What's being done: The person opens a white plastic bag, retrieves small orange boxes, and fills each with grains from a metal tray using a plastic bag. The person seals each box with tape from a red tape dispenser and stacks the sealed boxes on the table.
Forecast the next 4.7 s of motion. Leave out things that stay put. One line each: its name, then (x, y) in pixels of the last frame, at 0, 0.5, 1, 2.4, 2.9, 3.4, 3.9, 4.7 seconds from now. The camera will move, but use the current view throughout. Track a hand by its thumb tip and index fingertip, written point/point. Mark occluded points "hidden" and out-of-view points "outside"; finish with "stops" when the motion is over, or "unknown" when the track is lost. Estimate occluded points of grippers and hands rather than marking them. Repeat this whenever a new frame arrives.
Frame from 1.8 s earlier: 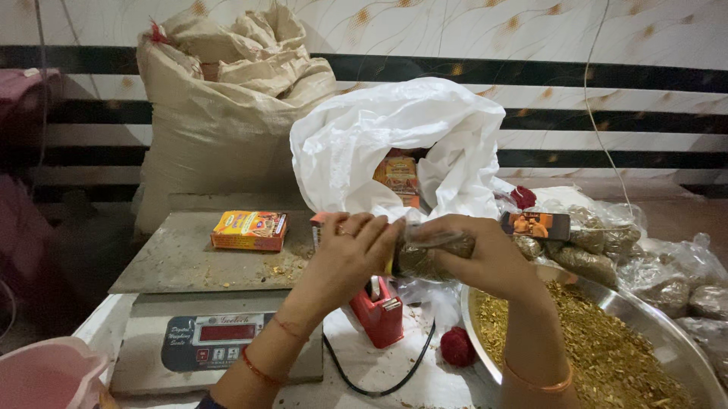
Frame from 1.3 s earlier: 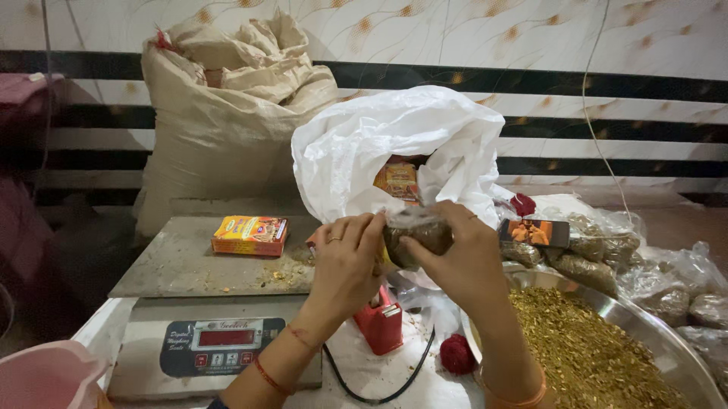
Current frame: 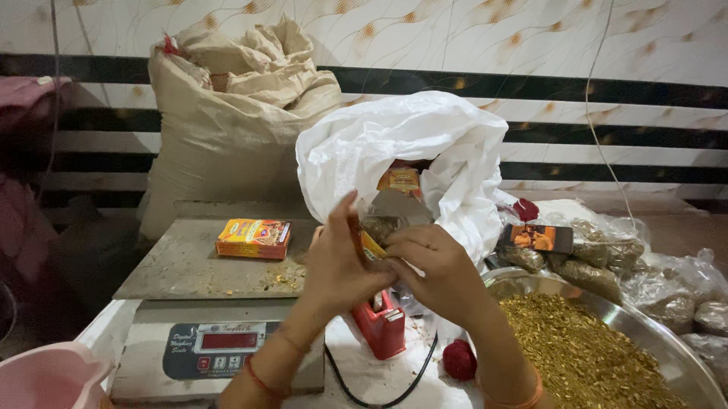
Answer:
small orange printed box: (366, 244) (375, 245) (371, 243) (377, 279) (377, 266) (367, 262) (359, 265) (341, 236)
clear plastic pouch of grains: (383, 229) (379, 255) hidden hidden hidden hidden hidden hidden
left hand: (393, 266)/(360, 196) (393, 263)/(361, 237) (384, 267)/(366, 231) (400, 277)/(373, 238) (397, 279)/(367, 232) (384, 269)/(346, 214) (374, 246)/(360, 221) (348, 228)/(331, 204)
right hand: (389, 264)/(391, 250) (373, 271)/(373, 244) (355, 268)/(369, 245) (403, 244)/(398, 229) (420, 240)/(412, 211) (405, 249)/(391, 234) (390, 257)/(375, 230) (390, 305)/(392, 312)

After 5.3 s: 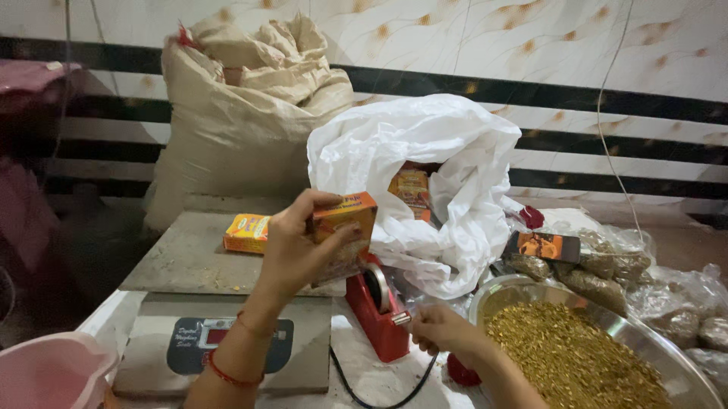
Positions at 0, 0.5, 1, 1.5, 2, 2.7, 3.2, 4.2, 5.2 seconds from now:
small orange printed box: (249, 233) (249, 233) (249, 233) (249, 233) (249, 233) (249, 233) (249, 233) (249, 233) (202, 230)
small orange printed box: (344, 234) (342, 238) (374, 281) (373, 280) (381, 277) (372, 253) (253, 217) (240, 206) (199, 204)
left hand: (354, 226)/(337, 202) (354, 226)/(336, 201) (381, 245)/(379, 236) (371, 229)/(373, 231) (377, 233)/(376, 232) (365, 230)/(356, 223) (213, 211)/(206, 210) (234, 240)/(215, 198) (215, 224)/(181, 200)
right hand: (409, 326)/(414, 332) (398, 356)/(403, 362) (431, 275)/(411, 265) (391, 249)/(390, 240) (389, 244)/(393, 236) (418, 229)/(394, 223) (376, 259)/(378, 235) (300, 269)/(305, 233) (211, 245)/(223, 213)

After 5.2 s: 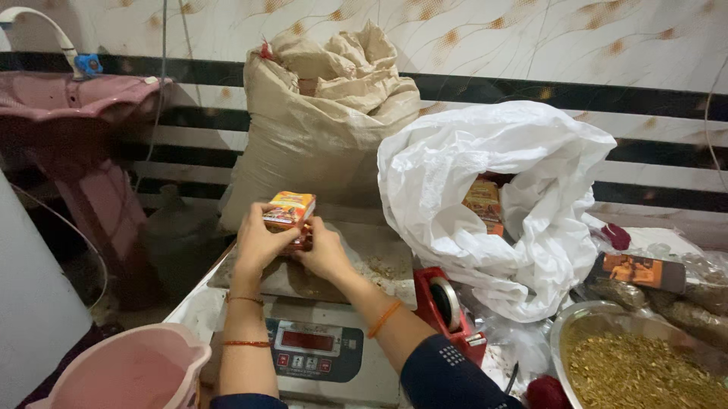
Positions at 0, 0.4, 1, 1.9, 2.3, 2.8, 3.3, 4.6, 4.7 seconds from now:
small orange printed box: (289, 211) (279, 211) (310, 222) stops
small orange printed box: (483, 204) (483, 204) (483, 204) (517, 240) (477, 259) (461, 291) (462, 300) (460, 312) (461, 312)
left hand: (299, 231)/(269, 206) (292, 230)/(262, 208) (338, 209)/(302, 170) (484, 295)/(482, 219) (490, 315)/(487, 229) (466, 250)/(434, 218) (478, 274)/(462, 236) (492, 298)/(456, 242) (492, 298)/(464, 238)
right hand: (294, 251)/(305, 220) (278, 248)/(297, 214) (390, 270)/(395, 244) (555, 242)/(555, 224) (548, 253)/(549, 222) (507, 271)/(520, 240) (508, 280)/(509, 255) (516, 281)/(509, 256) (515, 281)/(508, 262)

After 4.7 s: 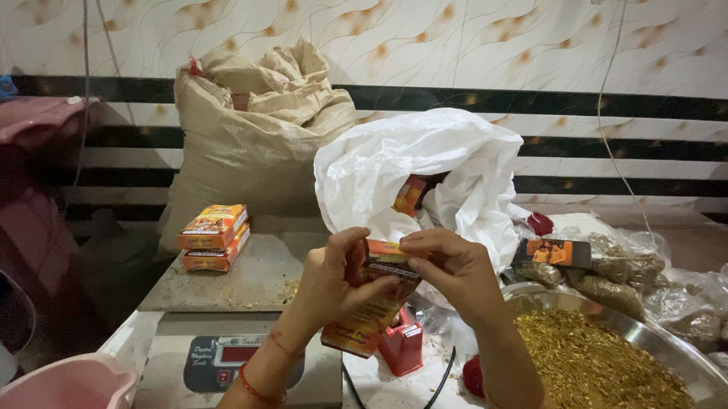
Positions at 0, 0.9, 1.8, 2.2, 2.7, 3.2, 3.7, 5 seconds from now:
small orange printed box: (370, 298) (365, 298) (374, 282) (353, 262) (355, 264) (354, 267) (360, 284) (396, 322)
left hand: (393, 281)/(364, 230) (380, 267)/(362, 241) (369, 258)/(367, 234) (347, 238)/(347, 214) (356, 241)/(354, 217) (350, 236)/(350, 216) (360, 239)/(361, 225) (399, 263)/(402, 259)
right hand: (413, 265)/(405, 248) (399, 274)/(396, 241) (416, 245)/(411, 222) (409, 311)/(411, 320) (417, 319)/(424, 333) (421, 346)/(421, 354) (420, 353)/(424, 359) (422, 272)/(419, 260)

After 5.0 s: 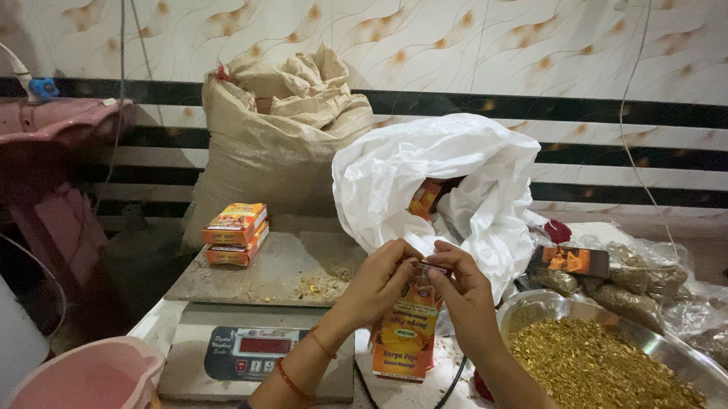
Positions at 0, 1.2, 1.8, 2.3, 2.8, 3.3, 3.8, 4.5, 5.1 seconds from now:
small orange printed box: (407, 320) (416, 306) (431, 267) (437, 291) (448, 296) (466, 355) (459, 374) (446, 380) (446, 380)
clear plastic pouch of grains: hidden hidden hidden hidden hidden (688, 312) (710, 320) (498, 269) (422, 276)
left hand: (411, 262)/(414, 259) (429, 302)/(434, 282) (402, 247)/(401, 225) (441, 321)/(436, 249) (445, 317)/(445, 254) (490, 394)/(475, 319) (490, 387)/(478, 325) (482, 332)/(462, 284) (418, 279)/(419, 251)
right hand: (433, 273)/(430, 261) (454, 260)/(437, 256) (431, 281)/(446, 261) (448, 286)/(449, 264) (471, 285)/(463, 275) (682, 316)/(710, 297) outside (564, 208)/(562, 204) (456, 229)/(459, 218)

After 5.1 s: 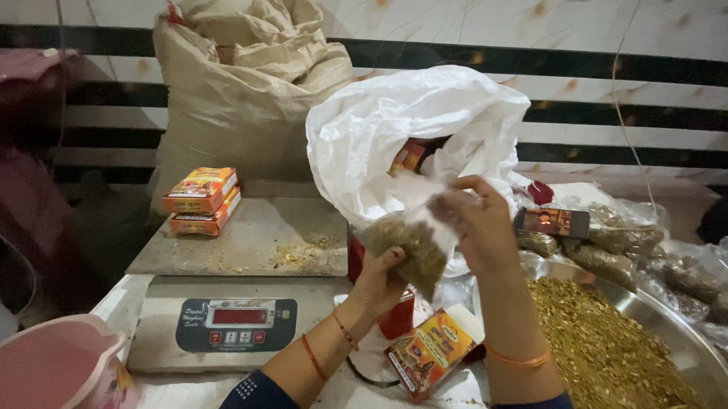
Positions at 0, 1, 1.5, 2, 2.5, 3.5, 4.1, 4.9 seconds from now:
small orange printed box: (433, 351) (433, 351) (433, 351) (433, 351) (433, 351) (385, 243) (358, 233) (375, 233)
clear plastic pouch of grains: (407, 247) (388, 236) (367, 220) (414, 217) (461, 207) (454, 232) (442, 246) (466, 240)
left hand: (403, 249)/(404, 220) (384, 228)/(378, 214) (355, 212)/(390, 213) (362, 202)/(368, 188) (443, 286)/(422, 263) (405, 264)/(399, 215) (399, 260)/(400, 226) (399, 243)/(414, 206)
right hand: (445, 197)/(448, 185) (421, 206)/(404, 191) (378, 270)/(348, 226) (420, 237)/(414, 189) (469, 201)/(465, 175) (478, 224)/(456, 196) (465, 247)/(447, 212) (467, 246)/(457, 218)

